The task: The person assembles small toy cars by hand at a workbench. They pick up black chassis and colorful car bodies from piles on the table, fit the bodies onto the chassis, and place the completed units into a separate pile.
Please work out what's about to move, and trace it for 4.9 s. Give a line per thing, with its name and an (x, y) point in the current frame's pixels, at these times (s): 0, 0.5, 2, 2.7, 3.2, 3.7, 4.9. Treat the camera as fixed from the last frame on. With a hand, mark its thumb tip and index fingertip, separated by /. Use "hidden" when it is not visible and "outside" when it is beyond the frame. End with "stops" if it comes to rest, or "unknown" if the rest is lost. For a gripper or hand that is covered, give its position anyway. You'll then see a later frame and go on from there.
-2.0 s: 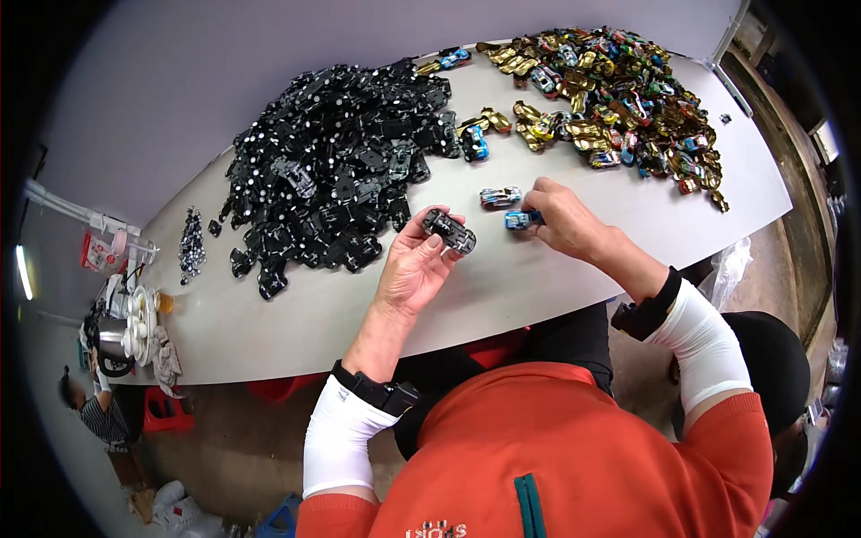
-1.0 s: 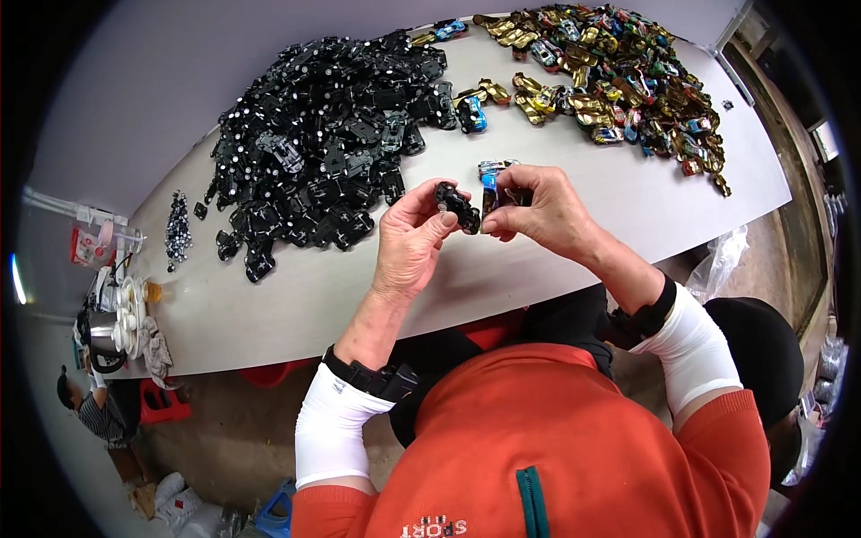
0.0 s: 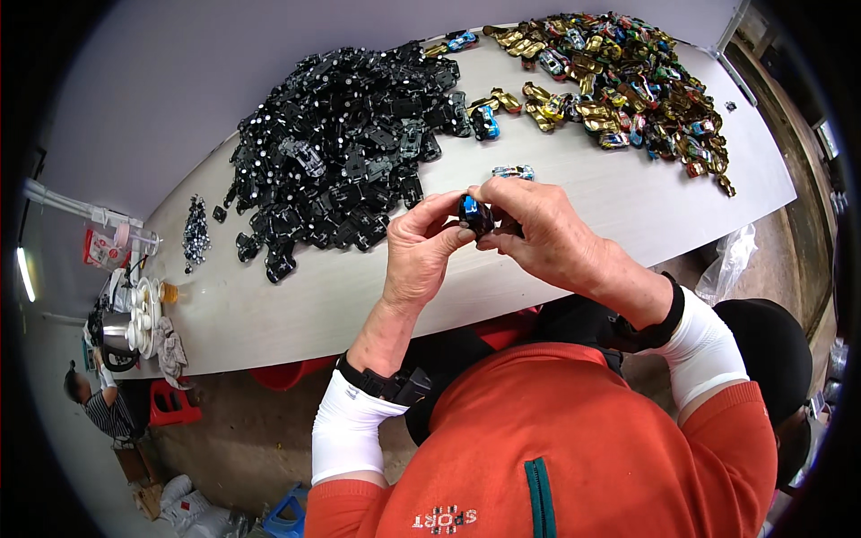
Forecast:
blue toy car body: (472, 210) (469, 208) (481, 209) (468, 202) (469, 204) (486, 204) (465, 172)
left hand: (475, 234)/(468, 193) (479, 229)/(472, 196) (484, 234)/(480, 192) (471, 216)/(459, 199) (472, 217)/(463, 206) (488, 223)/(474, 196) (460, 183)/(452, 157)
right hand: (485, 238)/(490, 210) (488, 236)/(473, 199) (497, 224)/(478, 186) (480, 220)/(487, 193) (476, 221)/(477, 203) (484, 231)/(481, 189) (479, 184)/(457, 162)

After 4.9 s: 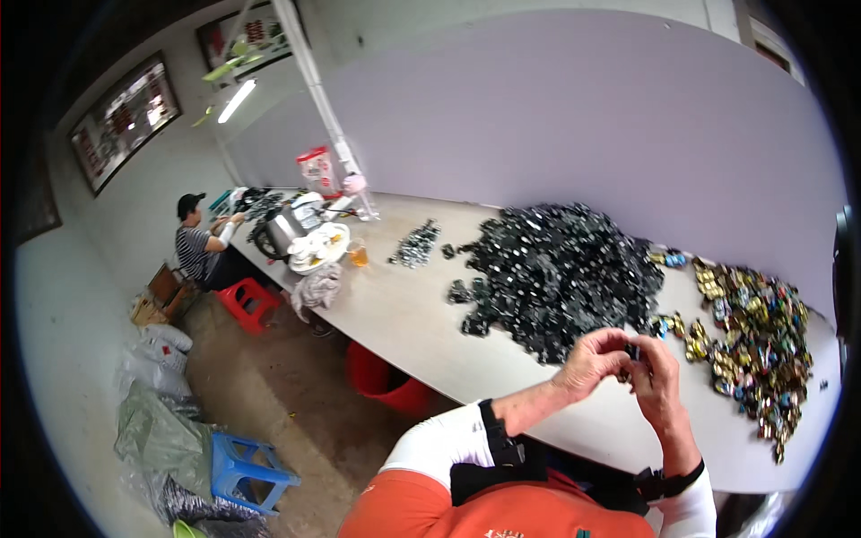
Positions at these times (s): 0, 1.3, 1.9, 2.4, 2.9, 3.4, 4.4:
black toy car chassis: hidden (621, 371) (618, 386) (618, 379) (605, 377) stops
blue toy car body: (632, 352) (626, 360) (623, 374) (620, 368) (606, 369) hidden hidden
left hand: (625, 357)/(630, 340) (620, 377)/(630, 348) (621, 387)/(622, 369) (621, 383)/(627, 362) (602, 381)/(609, 363) (604, 364)/(601, 364) (601, 367)/(602, 365)
right hand: (634, 364)/(634, 344) (623, 377)/(631, 356) (620, 390)/(627, 368) (616, 386)/(631, 368) (607, 383)/(609, 369) (615, 371)/(612, 366) (620, 385)/(611, 388)

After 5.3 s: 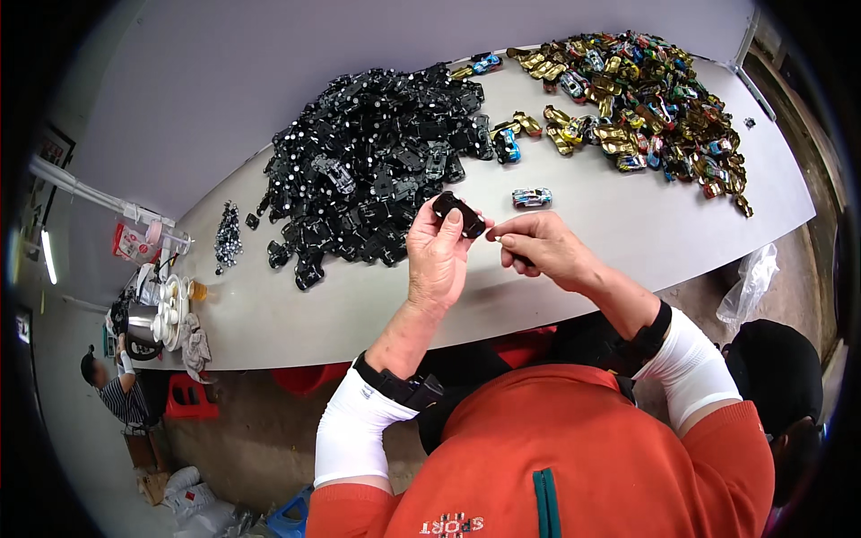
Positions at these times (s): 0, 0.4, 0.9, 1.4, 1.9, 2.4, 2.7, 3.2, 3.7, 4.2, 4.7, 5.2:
black toy car chassis: (459, 215) (482, 251) (480, 246) (480, 257) (473, 262) (508, 351) hidden hidden hidden hidden hidden hidden
silver patterned toy car body: (531, 198) (531, 198) (531, 198) (531, 198) (531, 198) (531, 198) (529, 199) (529, 199) (472, 229) (475, 214) (480, 224) (451, 241)
black toy car chassis: hidden hidden hidden hidden hidden hidden hidden (430, 199) (450, 241) (423, 238) (449, 237) (454, 251)
left hand: (458, 209)/(460, 200) (488, 251)/(496, 248) (489, 248)/(495, 246) (489, 256)/(493, 257) (476, 256)/(483, 262) (509, 336)/(511, 339) (508, 383)/(512, 357) (442, 213)/(425, 209) (452, 251)/(448, 216) (425, 251)/(416, 217) (453, 251)/(446, 217) (463, 261)/(457, 223)
right hand: (502, 241)/(491, 243) (513, 246)/(504, 250) (501, 235)/(501, 240) (497, 247)/(492, 251) (499, 253)/(494, 255) (550, 267)/(552, 261) (542, 201)/(542, 187) (536, 209)/(535, 195) (479, 232)/(471, 229) (475, 226)/(469, 207) (482, 243)/(480, 216) (477, 259)/(444, 219)

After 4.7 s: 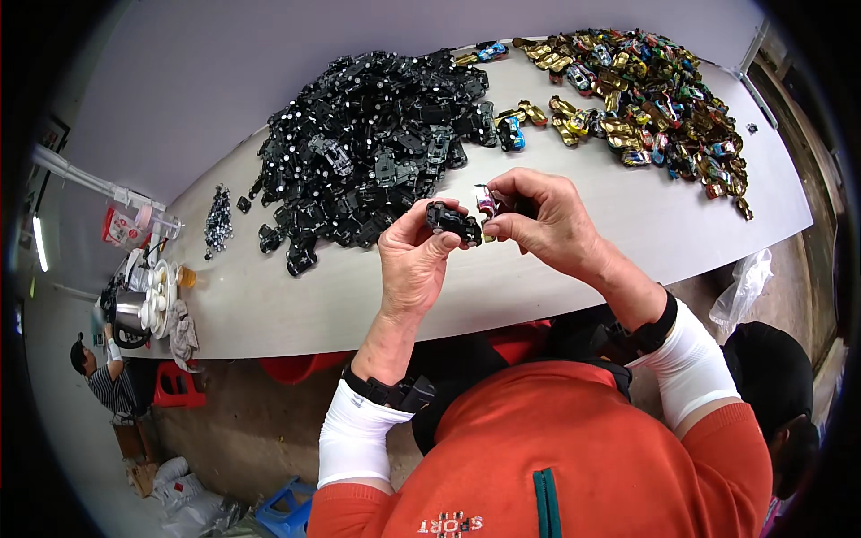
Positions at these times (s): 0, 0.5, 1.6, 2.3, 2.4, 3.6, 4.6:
silver patterned toy car body: (487, 208) (458, 225) (458, 220) hidden hidden (493, 245) hidden
black toy car chassis: (453, 222) (459, 237) (440, 231) (468, 227) (470, 226) (483, 254) (498, 364)
small black-handled screwdriver: hidden hidden (505, 237) hidden hidden (528, 260) (569, 208)
left hand: (458, 237)/(450, 201) (469, 247)/(463, 207) (437, 230)/(438, 225) (470, 224)/(467, 223) (469, 222)/(466, 222) (488, 260)/(496, 255) (500, 368)/(494, 370)
right hand: (488, 230)/(486, 201) (482, 246)/(450, 202) (485, 222)/(473, 227) (502, 222)/(497, 229) (503, 221)/(496, 229) (515, 251)/(508, 258) (563, 189)/(555, 193)

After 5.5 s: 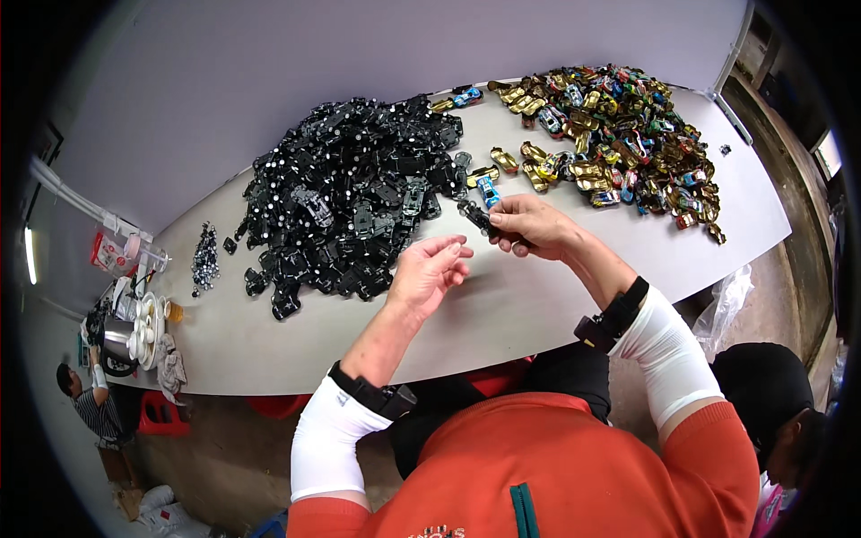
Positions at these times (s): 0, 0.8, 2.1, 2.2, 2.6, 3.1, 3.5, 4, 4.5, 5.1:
black toy car chassis: (478, 218) (436, 250) (450, 286) (447, 288) (442, 294) (427, 281) (430, 287) (435, 279) (425, 279) (428, 281)
blue toy car body: (488, 191) (488, 191) (488, 191) (488, 191) (496, 232) (478, 231) (479, 251) (491, 256) (457, 269) (452, 278)
left hand: (458, 244)/(464, 240) (422, 244)/(446, 238) (431, 266)/(451, 277) (430, 271)/(448, 277) (427, 285)/(445, 280) (419, 284)/(428, 260) (420, 290)/(433, 263) (429, 280)/(430, 247) (415, 281)/(416, 252) (423, 285)/(420, 254)
right hand: (490, 217)/(490, 227) (515, 217)/(511, 213) (468, 280)/(469, 282) (463, 282)/(464, 283) (518, 221)/(498, 218) (491, 242)/(486, 221) (494, 263)/(487, 251) (498, 261)/(497, 250) (464, 282)/(458, 267) (461, 289)/(463, 269)

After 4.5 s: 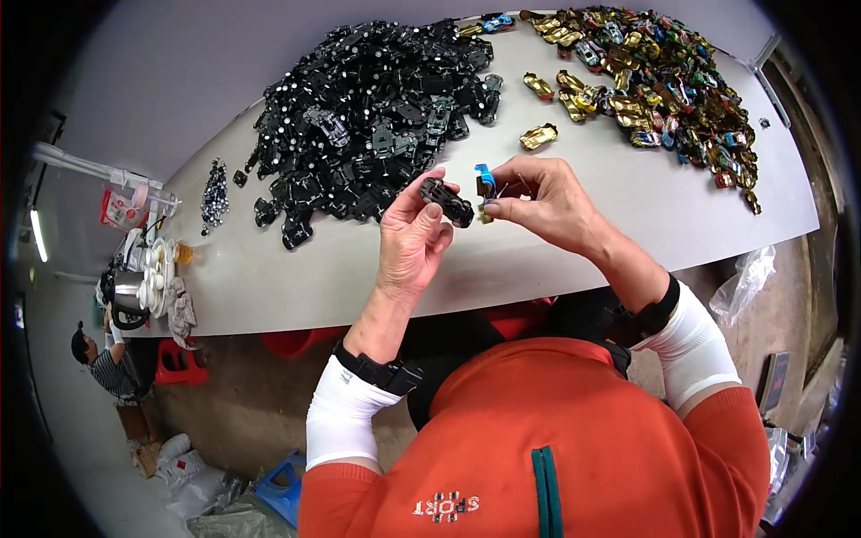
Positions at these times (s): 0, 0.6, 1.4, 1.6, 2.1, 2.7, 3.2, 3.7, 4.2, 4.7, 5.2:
black toy car chassis: (447, 202) (450, 203) (464, 215) (466, 213) (466, 198) (443, 204) (456, 210) (454, 199) (451, 196) (461, 226) (472, 232)
blue toy car body: (486, 188) (481, 195) (464, 202) (459, 198) (458, 189) (462, 201) (481, 205) (479, 207) (477, 208) (475, 210) (487, 224)
small black-handled screwdriver: hidden hidden hidden hidden hidden (525, 223) (504, 221) (488, 199) (485, 201) (526, 234) (517, 241)
left hand: (436, 204)/(438, 173) (445, 208)/(442, 174) (467, 220)/(463, 184) (470, 217)/(463, 174) (463, 190)/(459, 183) (428, 195)/(440, 188) (449, 200)/(453, 197) (456, 191)/(453, 192) (456, 183)/(453, 187) (465, 220)/(473, 220) (477, 232)/(485, 228)
right hand: (492, 207)/(484, 190) (488, 215)/(490, 192) (480, 224)/(481, 203) (483, 225)/(473, 195) (481, 207)/(476, 186) (508, 198)/(491, 208) (496, 213)/(483, 219) (492, 202)/(487, 210) (491, 206)/(485, 213) (510, 217)/(495, 216) (502, 232)/(498, 234)

